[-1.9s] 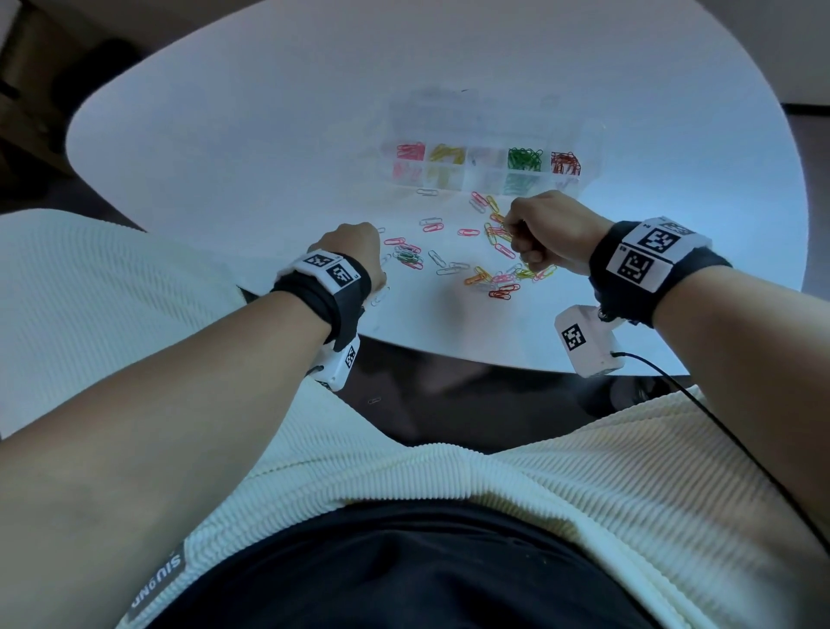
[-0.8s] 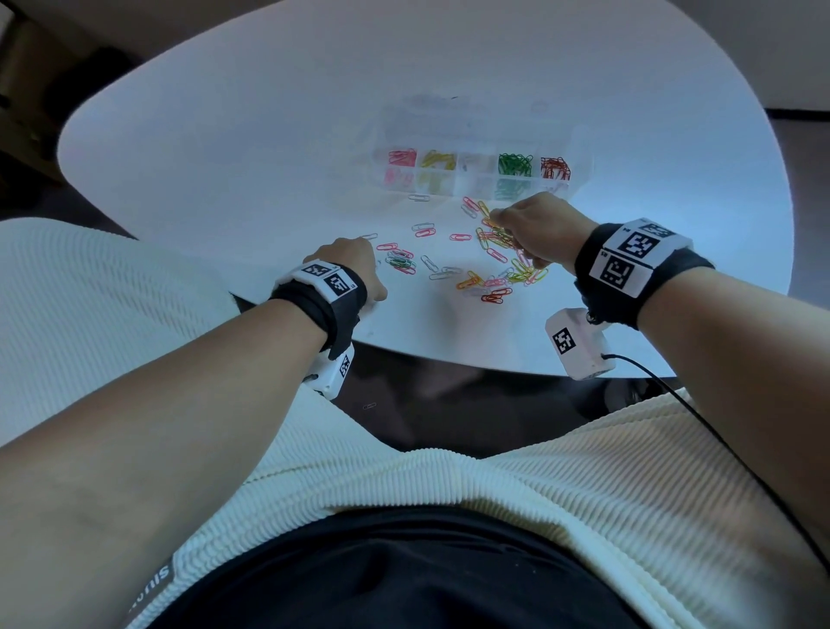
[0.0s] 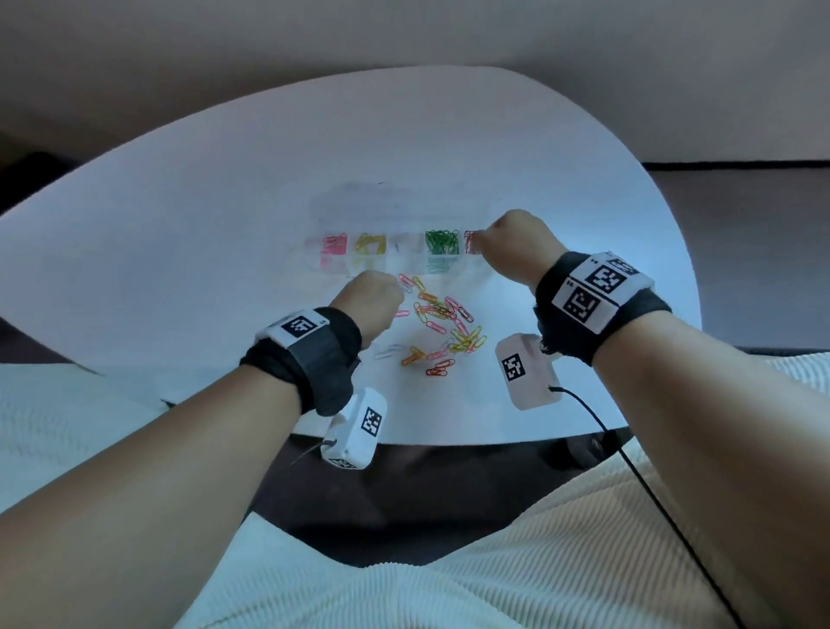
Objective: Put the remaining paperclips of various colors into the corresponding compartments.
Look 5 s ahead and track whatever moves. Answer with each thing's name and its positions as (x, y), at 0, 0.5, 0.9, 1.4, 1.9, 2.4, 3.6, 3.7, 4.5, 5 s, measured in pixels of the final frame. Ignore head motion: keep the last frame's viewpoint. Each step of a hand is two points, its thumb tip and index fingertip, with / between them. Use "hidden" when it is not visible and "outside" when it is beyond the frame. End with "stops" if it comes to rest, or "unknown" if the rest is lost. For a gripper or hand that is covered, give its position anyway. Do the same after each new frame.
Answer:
red paperclips: hidden (501, 216) (487, 234) hidden hidden hidden hidden hidden hidden hidden
yellow paperclip: hidden hidden hidden hidden hidden hidden hidden (389, 323) (398, 326) (374, 278)
right hand: (484, 241)/(499, 252) (499, 204)/(501, 207) (518, 170)/(500, 205) (490, 201)/(483, 208) (480, 321)/(476, 315) (475, 334)/(474, 328) (485, 305)/(471, 300) (501, 298)/(488, 300) (472, 341)/(479, 337) (440, 251)/(466, 248)

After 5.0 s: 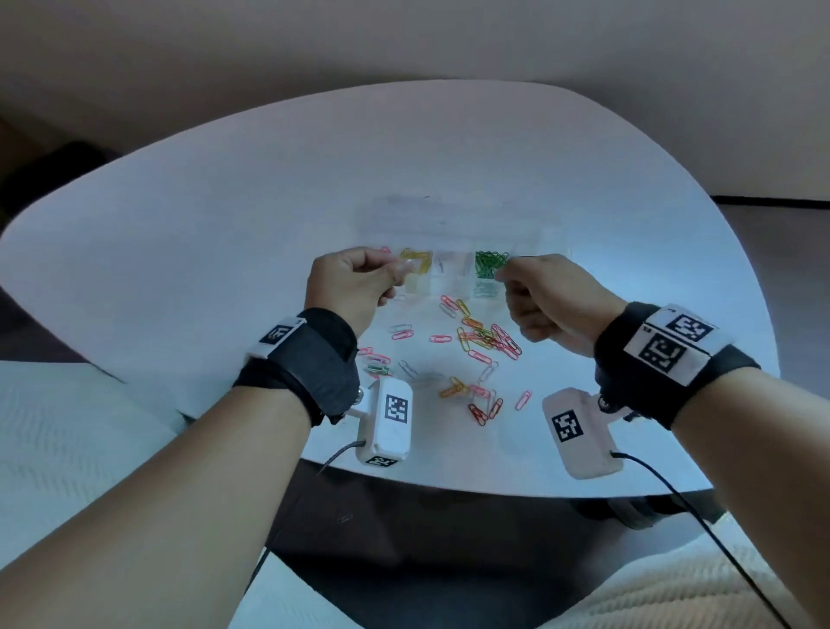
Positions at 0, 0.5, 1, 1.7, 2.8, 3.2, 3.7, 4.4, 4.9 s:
yellow paperclip: (419, 302) (397, 247) hidden hidden hidden hidden hidden hidden hidden
bunch of yellow paperclips: hidden hidden (451, 388) (451, 388) (450, 383) (440, 380) (428, 376) hidden hidden
left hand: (407, 264)/(401, 268) (388, 250)/(390, 238) (406, 258)/(415, 230) (378, 371)/(387, 361) (439, 370)/(445, 368) (456, 379)/(459, 373) (427, 380)/(416, 371) (420, 377)/(426, 361) (421, 341)/(436, 343)
right hand: (499, 279)/(534, 279) (426, 190)/(428, 233) (492, 228)/(478, 249) (471, 383)/(468, 374) (484, 355)/(479, 359) (488, 351)/(485, 357) (477, 347)/(459, 340) (455, 372)/(470, 367) (454, 378)/(481, 365)

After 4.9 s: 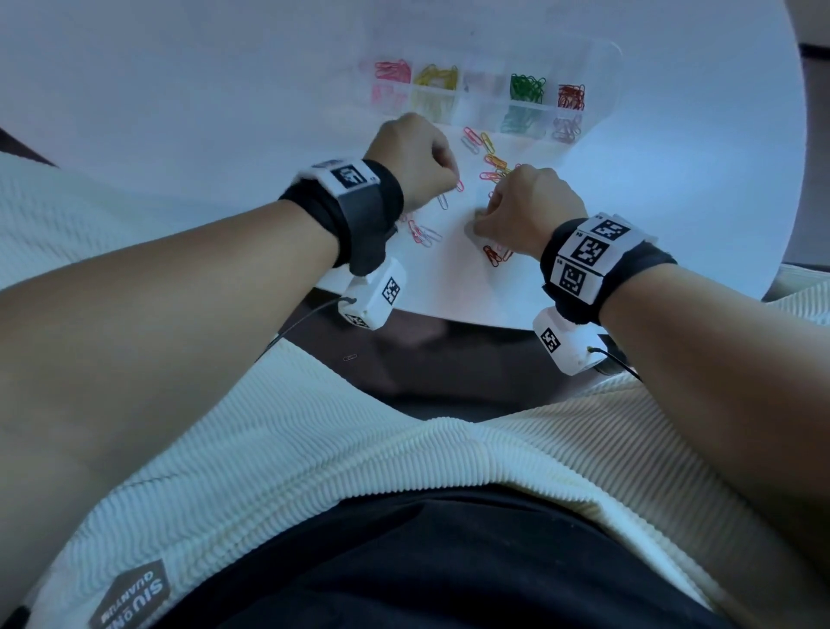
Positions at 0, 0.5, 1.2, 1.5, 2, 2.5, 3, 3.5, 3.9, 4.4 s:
bunch of yellow paperclips: hidden (416, 162) hidden hidden hidden hidden outside (398, 71) (391, 69) hidden
yellow paperclip: hidden hidden hidden hidden (559, 236) (553, 199) (545, 149) hidden hidden hidden
left hand: (444, 172)/(459, 176) (398, 154)/(430, 137) (354, 116)/(397, 104) (475, 133)/(476, 150) (476, 137)/(478, 145) (475, 132)/(467, 138) outside/(406, 14) (400, 52)/(411, 61) (400, 27)/(409, 43) outside/(417, 52)
right hand: (472, 220)/(499, 210) (488, 223)/(508, 223) (491, 218)/(508, 216) (536, 179)/(540, 191) (547, 207)/(547, 198) (541, 239)/(571, 234) (547, 139)/(570, 127) (492, 106)/(482, 87) (460, 25)/(457, 31) (567, 72)/(558, 68)

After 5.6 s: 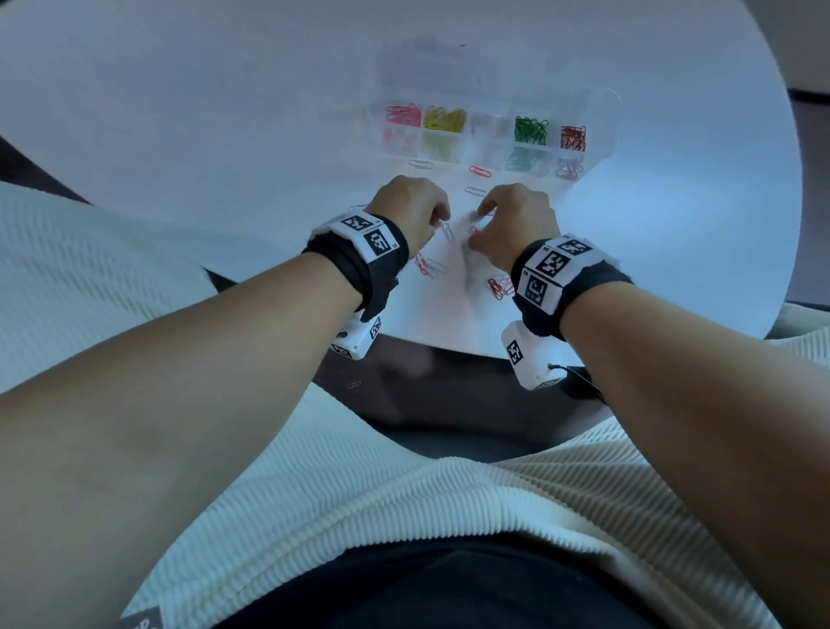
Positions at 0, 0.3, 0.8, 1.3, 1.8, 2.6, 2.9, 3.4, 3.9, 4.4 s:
left hand: (432, 212)/(446, 204) (424, 220)/(443, 213) (363, 201)/(384, 195) (377, 189)/(381, 198) (384, 223)/(386, 220) (397, 192)/(385, 197) (383, 170)/(379, 180) (349, 183)/(352, 178) (374, 221)/(377, 227) (393, 245)/(402, 243)
right hand: (474, 234)/(484, 210) (479, 259)/(486, 238) (532, 239)/(519, 239) (516, 216)/(510, 232) (499, 234)/(505, 234) (519, 231)/(519, 245) (497, 229)/(509, 225) (414, 213)/(450, 214) (428, 228)/(418, 224) (422, 244)/(447, 232)

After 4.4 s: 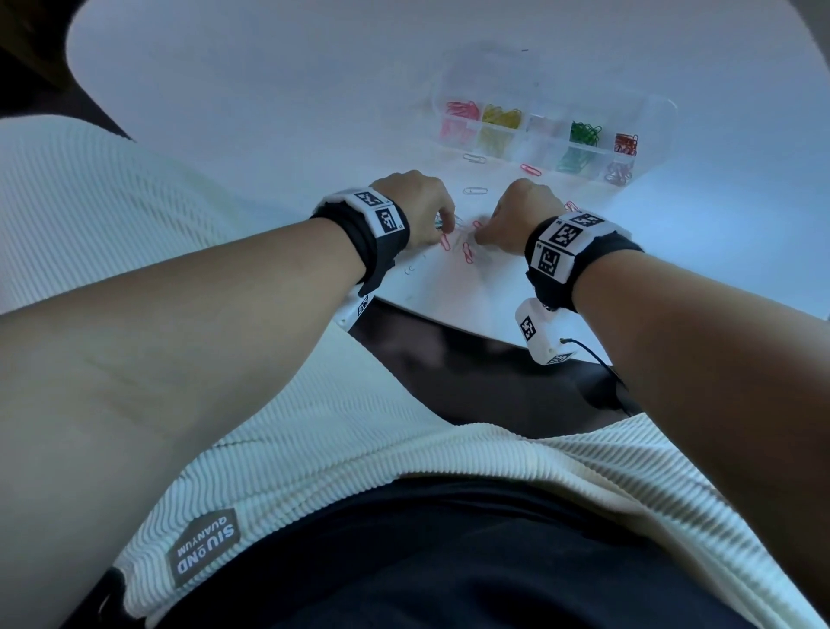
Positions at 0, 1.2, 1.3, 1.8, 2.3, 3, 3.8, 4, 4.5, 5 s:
bunch of pink paperclips: hidden hidden hidden hidden hidden hidden (473, 254) (474, 250) (476, 240) (479, 238)
left hand: (444, 232)/(452, 231) (442, 247)/(445, 243) (443, 253)/(442, 247) (451, 214)/(451, 206) (423, 80)/(433, 75) (474, 51)/(477, 56) (478, 228)/(483, 222) (485, 259)/(488, 233) (472, 248)/(484, 232) (476, 232)/(476, 229)
right hand: (470, 234)/(495, 225) (532, 231)/(544, 244) (531, 229)/(543, 244) (548, 223)/(553, 224) (484, 92)/(487, 101) (583, 4)/(543, 53) (568, 271)/(577, 264) (575, 277)/(594, 266) (591, 278)/(587, 263) (624, 271)/(605, 265)

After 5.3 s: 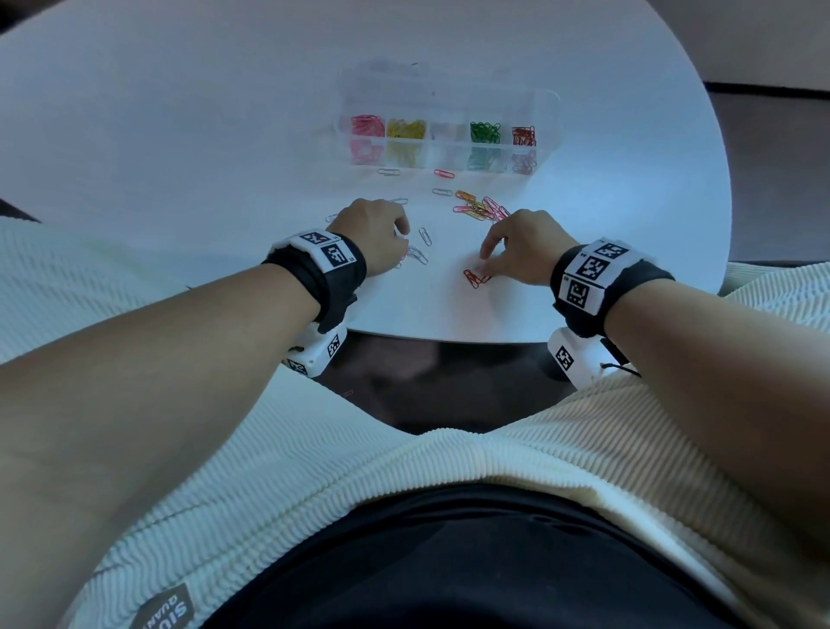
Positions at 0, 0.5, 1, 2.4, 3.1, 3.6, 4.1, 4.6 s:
bunch of pink paperclips: (408, 245) (411, 243) hidden hidden hidden hidden (321, 105) (354, 110)
bunch of pink paperclips: hidden hidden hidden hidden hidden (442, 167) (407, 115) hidden
left hand: (399, 234)/(405, 229) (402, 246)/(406, 234) (406, 235)/(412, 234) (507, 196)/(501, 185) (491, 193)/(490, 203) (403, 151)/(416, 140) (330, 87)/(352, 83) (347, 81)/(361, 80)
right hand: (477, 266)/(485, 259) (497, 243)/(503, 246) (542, 204)/(559, 199) (497, 234)/(503, 233) (527, 207)/(534, 217) (459, 186)/(461, 171) (394, 102)/(389, 91) (426, 20)/(416, 59)

